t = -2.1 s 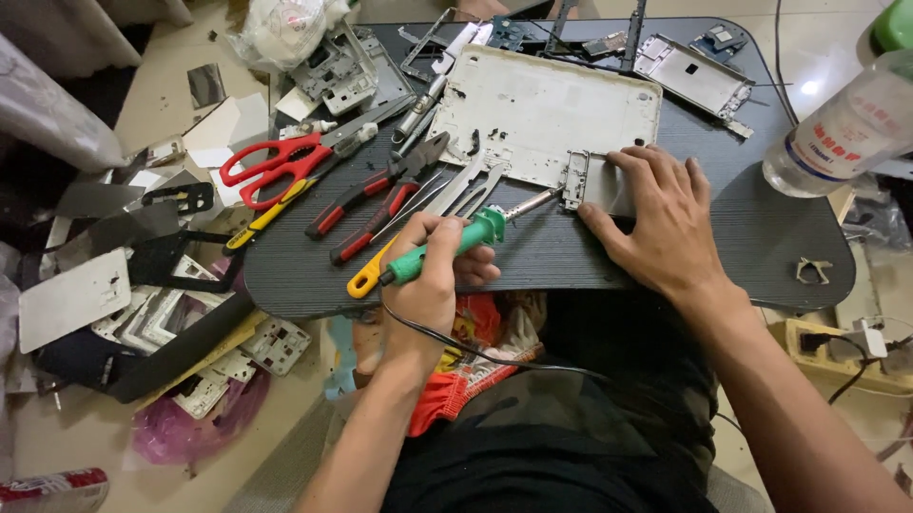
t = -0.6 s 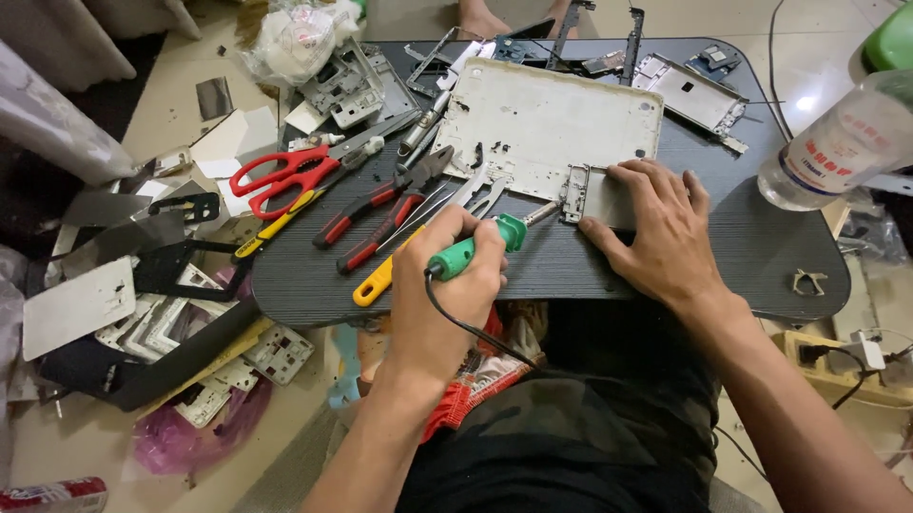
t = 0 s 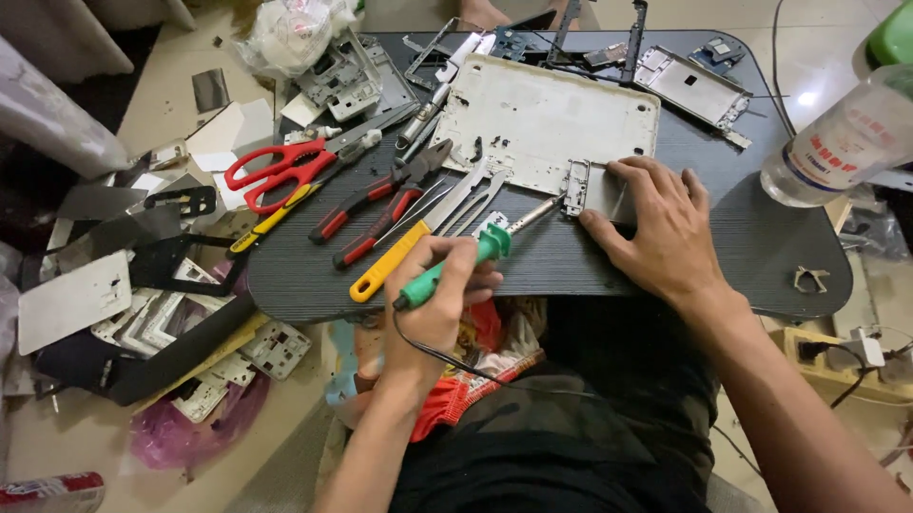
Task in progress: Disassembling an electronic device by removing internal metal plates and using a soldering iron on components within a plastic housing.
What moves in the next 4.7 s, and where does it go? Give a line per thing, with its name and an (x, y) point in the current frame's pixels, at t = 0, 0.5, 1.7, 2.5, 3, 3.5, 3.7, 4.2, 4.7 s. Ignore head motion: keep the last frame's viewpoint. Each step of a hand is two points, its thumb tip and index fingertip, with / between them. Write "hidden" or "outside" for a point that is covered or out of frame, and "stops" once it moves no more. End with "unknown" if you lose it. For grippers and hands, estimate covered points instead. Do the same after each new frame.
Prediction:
green soldering iron: (486, 247) (488, 247) (529, 265) (520, 249) (512, 255) (505, 245) stops
left hand: (474, 242)/(483, 252) (476, 244)/(485, 255) (545, 284)/(539, 277) (527, 263)/(522, 264) (511, 264)/(508, 269) (506, 257)/(500, 255) (507, 259)/(501, 256) (505, 247)/(502, 249) (504, 239)/(507, 251)

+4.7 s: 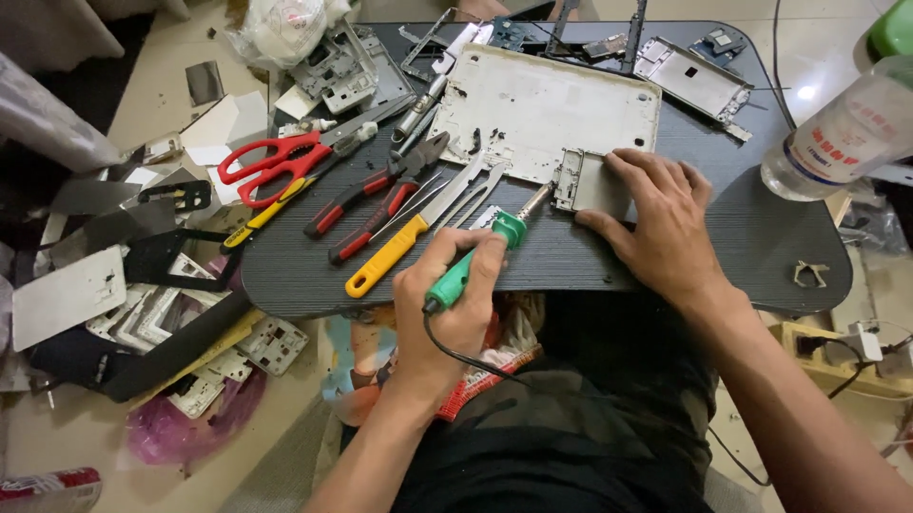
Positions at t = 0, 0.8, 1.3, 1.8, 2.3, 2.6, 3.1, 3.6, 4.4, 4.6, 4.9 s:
green soldering iron: (502, 235) (618, 160) (740, 139) (725, 151) (717, 155) stops
gray metal phone frame plate: (606, 185) (635, 182) (635, 182) (635, 182) (601, 185) (617, 173) (583, 223) (582, 224) (583, 235) stops
razor blade: (486, 217) (486, 217) (486, 217) (486, 217) (486, 217) (486, 217) (507, 224) (508, 228) (530, 214) (540, 217) (541, 217)
left hand: (501, 234)/(504, 246) (601, 197)/(623, 165) (636, 270)/(633, 253) (607, 266)/(610, 247) (493, 235)/(488, 215) (495, 232)/(482, 219) (504, 242)/(495, 235) (498, 239)/(492, 230) (527, 225)/(527, 216) (536, 220)/(548, 217) (534, 223)/(544, 220)
right hand: (582, 214)/(608, 154) (600, 195)/(594, 193) (746, 172)/(757, 179) (712, 177)/(759, 152) (587, 224)/(590, 151) (644, 167)/(631, 167) (599, 196)/(603, 190) (596, 197)/(597, 194) (589, 196)/(593, 206) (586, 199)/(592, 210) (585, 202)/(589, 212)

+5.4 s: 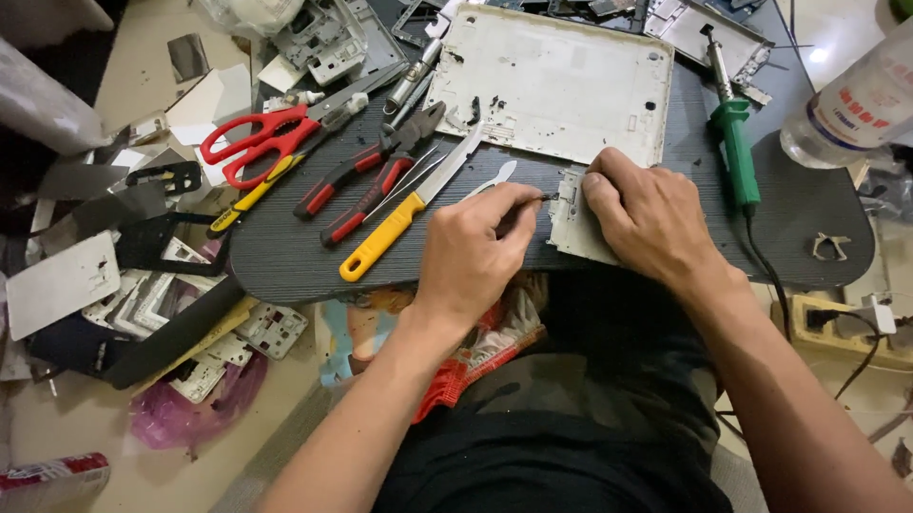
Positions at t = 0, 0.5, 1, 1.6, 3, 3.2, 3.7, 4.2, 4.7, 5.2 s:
gray metal phone frame plate: (586, 221) (585, 223) (589, 223) (589, 222) (588, 224) (588, 225) (588, 227) (591, 227) (589, 229) (594, 245)
razor blade: (545, 198) (547, 226) (549, 201) (547, 200) (552, 204) (552, 203) (553, 200) (554, 197) (549, 184) (547, 202)
left hand: (533, 204)/(543, 201) (540, 223)/(546, 215) (539, 209)/(550, 203) (535, 202)/(548, 195) (544, 211)/(554, 209) (542, 223)/(553, 216) (542, 207)/(552, 194) (543, 198)/(555, 191) (540, 186)/(548, 187) (540, 201)/(540, 213)
right hand: (590, 179)/(595, 188) (589, 180)/(595, 191) (593, 177)/(598, 192) (589, 177)/(597, 192) (587, 180)/(598, 193) (587, 181)/(597, 194) (587, 179)/(594, 193) (590, 179)/(596, 192) (585, 182)/(594, 194) (577, 194)/(589, 199)

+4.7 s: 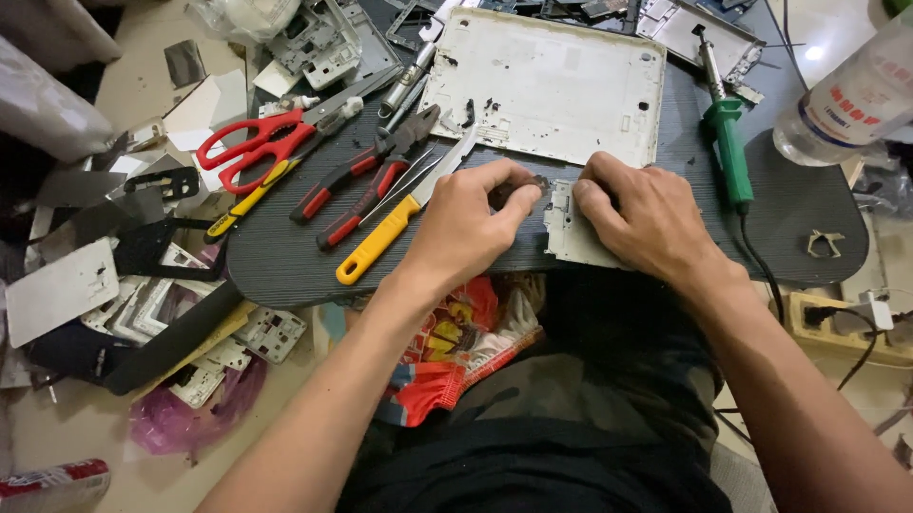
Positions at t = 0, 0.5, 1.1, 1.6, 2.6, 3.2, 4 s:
gray metal phone frame plate: (583, 229) (588, 245) (588, 242) (588, 241) (574, 218) (590, 130) (605, 121)
razor blade: (541, 185) (539, 203) (540, 213) (538, 205) (521, 178) (516, 144) (526, 183)
left hand: (533, 187)/(541, 188) (533, 202)/(534, 214) (523, 208)/(533, 217) (525, 209)/(529, 213) (519, 186)/(526, 182) (522, 153)/(526, 147) (518, 178)/(525, 189)
right hand: (578, 183)/(588, 194) (570, 195)/(583, 199) (559, 195)/(576, 199) (558, 194)/(573, 198) (554, 191)/(564, 180) (613, 139)/(604, 153) (601, 135)/(596, 145)

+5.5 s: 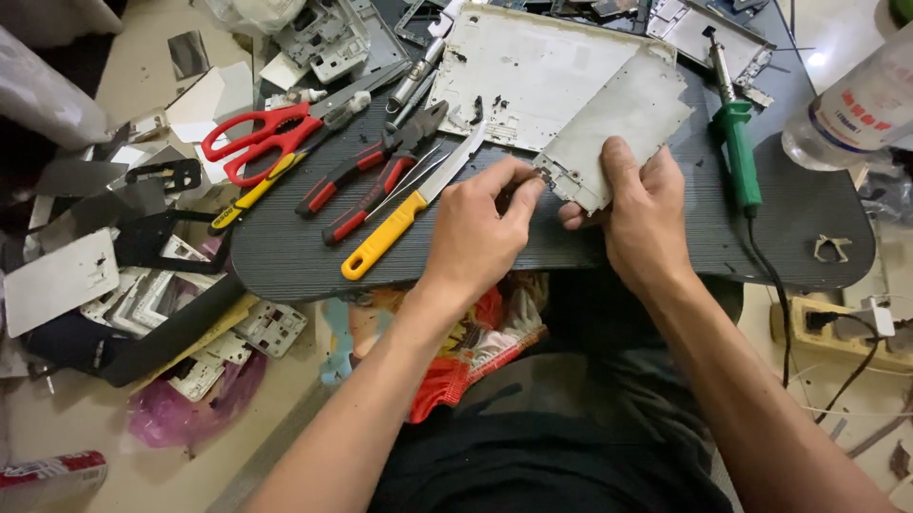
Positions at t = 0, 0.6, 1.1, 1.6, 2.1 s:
left hand: (538, 177)/(544, 186) (546, 185)/(551, 200) (537, 180)/(540, 192) (543, 189)/(542, 209) (540, 188)/(541, 198)

